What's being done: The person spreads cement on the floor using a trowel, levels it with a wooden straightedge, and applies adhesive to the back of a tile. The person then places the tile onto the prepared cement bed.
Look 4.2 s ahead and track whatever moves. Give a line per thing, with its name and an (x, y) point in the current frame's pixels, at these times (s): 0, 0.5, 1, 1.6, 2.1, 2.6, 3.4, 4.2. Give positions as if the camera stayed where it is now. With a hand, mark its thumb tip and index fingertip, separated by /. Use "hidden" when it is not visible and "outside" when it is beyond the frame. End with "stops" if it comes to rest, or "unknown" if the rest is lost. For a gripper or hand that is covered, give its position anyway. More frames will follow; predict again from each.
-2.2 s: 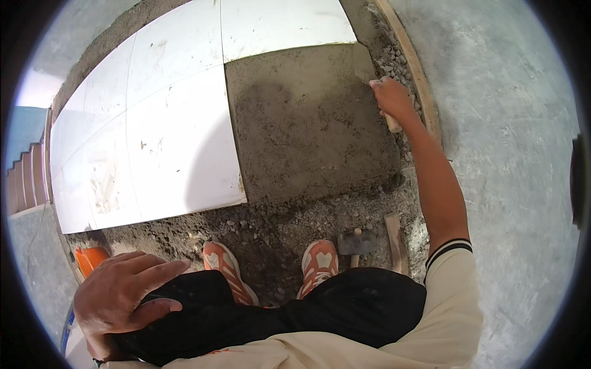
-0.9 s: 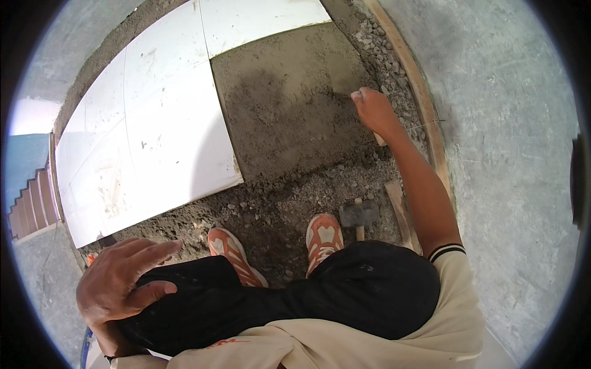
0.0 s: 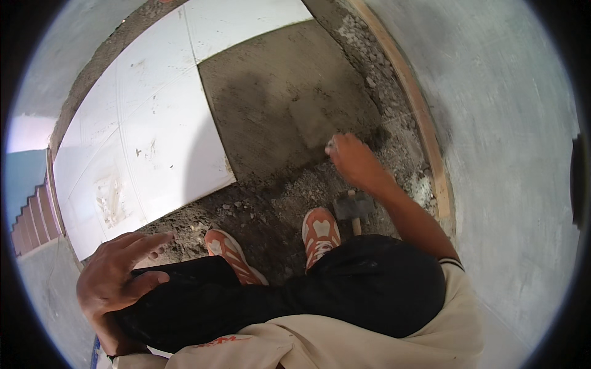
square-bladed trowel with wooden handle: (319, 131) (375, 142) (368, 162) (373, 192) (423, 175) (408, 179) hidden hidden
left hand: (168, 284)/(163, 233) (171, 279)/(168, 226) (171, 282)/(164, 230) (165, 285)/(161, 230) (152, 263)/(153, 228) (177, 314)/(182, 298) outside/(235, 365) outside
right hand: (330, 150)/(338, 145) (381, 165)/(388, 160) (376, 188)/(378, 184) (382, 172)/(374, 173) (419, 193)/(429, 188) (408, 204)/(408, 206) (417, 304)/(421, 289) (113, 347)/(115, 333)

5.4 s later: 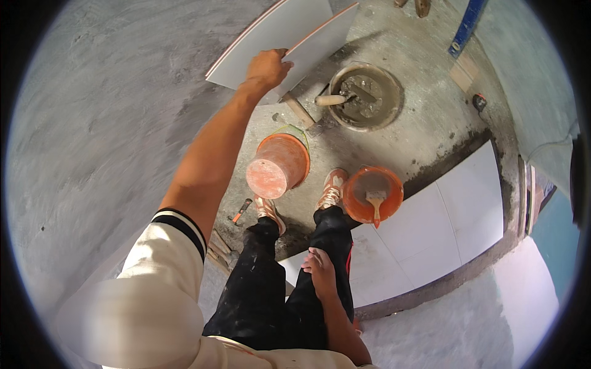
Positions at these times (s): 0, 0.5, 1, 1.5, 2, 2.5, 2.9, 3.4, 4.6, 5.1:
white tile with terracotta back: (309, 51) (256, 82) (232, 229) (266, 195) (284, 170) stops
rounded trowel with wooden handle: (346, 97) (346, 97) (346, 97) (346, 97) (346, 97) (348, 95) (384, 100) (380, 91) (392, 102) (394, 111)
left hand: (292, 63)/(285, 51) (207, 138)/(198, 135) (195, 259)/(198, 250) (239, 228)/(242, 218) (276, 218)/(278, 206) (274, 223)/(273, 206) (268, 249)/(263, 241) (274, 256)/(263, 249) stops
right hand: (312, 255)/(310, 250) (315, 231)/(314, 225) (290, 203)/(288, 195) (306, 180)/(303, 174) (319, 159)/(316, 153) (325, 104)/(330, 90) (387, 103)/(393, 104) (388, 106)/(394, 106) (389, 104)/(397, 100) (384, 118)/(396, 111)

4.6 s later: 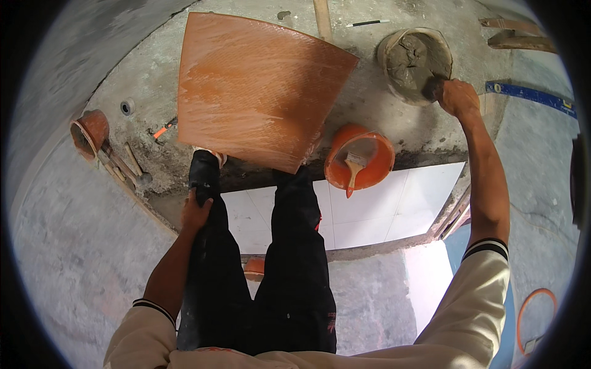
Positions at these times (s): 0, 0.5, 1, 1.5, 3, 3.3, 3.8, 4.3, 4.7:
rounded trowel with wooden handle: (432, 88) (427, 95) (415, 93) (421, 107) (425, 88) (429, 93) (425, 95) (412, 92) (395, 118)
left hand: (210, 200)/(191, 186) (211, 200)/(191, 186) (202, 194)/(191, 184) (201, 191)/(196, 184) (214, 215)/(191, 199) (213, 215)/(191, 198) (214, 214)/(191, 199) (206, 211)/(185, 196) (192, 196)/(182, 183)
right hand: (440, 93)/(446, 93) (428, 101)/(434, 99) (428, 111)/(426, 120) (426, 143)/(422, 147) (439, 111)/(440, 108) (443, 107)/(443, 104) (428, 98)/(437, 100) (421, 108)/(426, 118) (398, 149)/(399, 152)

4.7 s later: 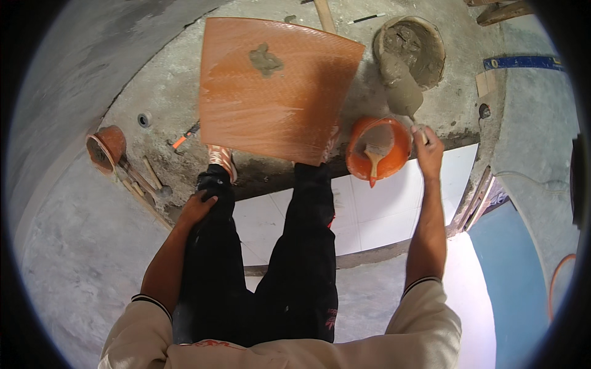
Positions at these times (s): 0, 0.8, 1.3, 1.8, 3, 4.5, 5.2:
rounded trowel with wooden handle: (406, 101) (269, 128) (251, 128) (271, 60) (254, 94) (334, 79) (357, 74)
left hand: (216, 199)/(205, 189) (203, 136)/(211, 137) (203, 132)/(216, 133) (207, 131)/(217, 131) (199, 131)/(218, 131) (208, 135)/(215, 137) (206, 133)/(213, 135)
right hand: (414, 128)/(415, 132) (268, 153)/(269, 151) (255, 155)/(264, 154) (275, 87)/(293, 90) (259, 128)/(272, 126) (337, 107)/(346, 112) (362, 108)/(368, 113)

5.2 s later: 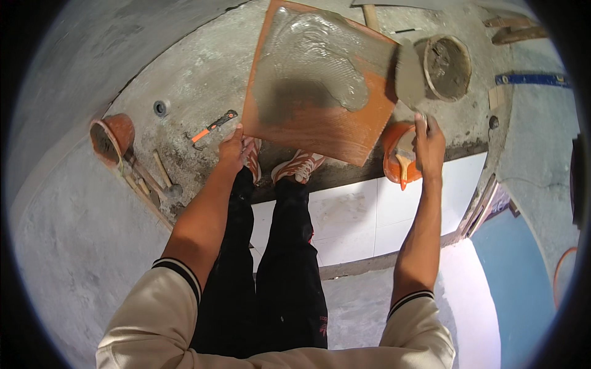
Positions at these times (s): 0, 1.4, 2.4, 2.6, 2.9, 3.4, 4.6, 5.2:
rounded trowel with wooden handle: (411, 81) (345, 58) (301, 52) (328, 48) (334, 84) (295, 132) (389, 104) (392, 138)
left hand: (240, 125)/(245, 128) (246, 123)/(251, 126) (244, 127)/(251, 126) (239, 132)/(251, 131) (241, 171)/(240, 169) (252, 226)/(238, 203) (243, 231)/(230, 201) (243, 227)/(229, 197)
right hand: (416, 113)/(416, 118) (345, 83)/(349, 90) (313, 83)/(326, 76) (334, 78)/(350, 74) (337, 111)/(343, 108) (311, 156)/(319, 148) (380, 133)/(387, 134) (385, 164)/(383, 162)

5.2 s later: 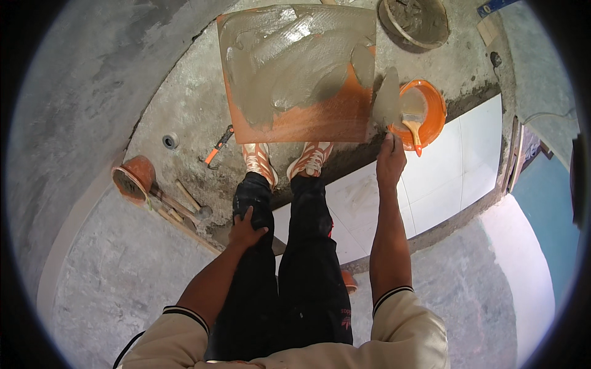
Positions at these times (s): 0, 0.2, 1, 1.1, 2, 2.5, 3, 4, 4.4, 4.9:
rounded trowel with wooden handle: (388, 104) (358, 77) (311, 104) (344, 108) (358, 77) (329, 90) (265, 101) (278, 129) (278, 161) (274, 171)
left hand: (267, 231)/(250, 205) (259, 225)/(243, 202) (223, 255)/(216, 236) (222, 257)/(216, 239) (230, 259)/(223, 244) (233, 261)/(227, 247) (235, 264)/(228, 251) (231, 262)/(224, 249) stops
right hand: (387, 133)/(387, 132) (367, 110)/(366, 107) (307, 137)/(319, 135) (332, 136)/(345, 134) (354, 99)/(356, 103) (335, 121)/(334, 123) (273, 129)/(287, 125) (295, 135)/(307, 130) (293, 181)/(300, 176) (277, 193)/(282, 187)

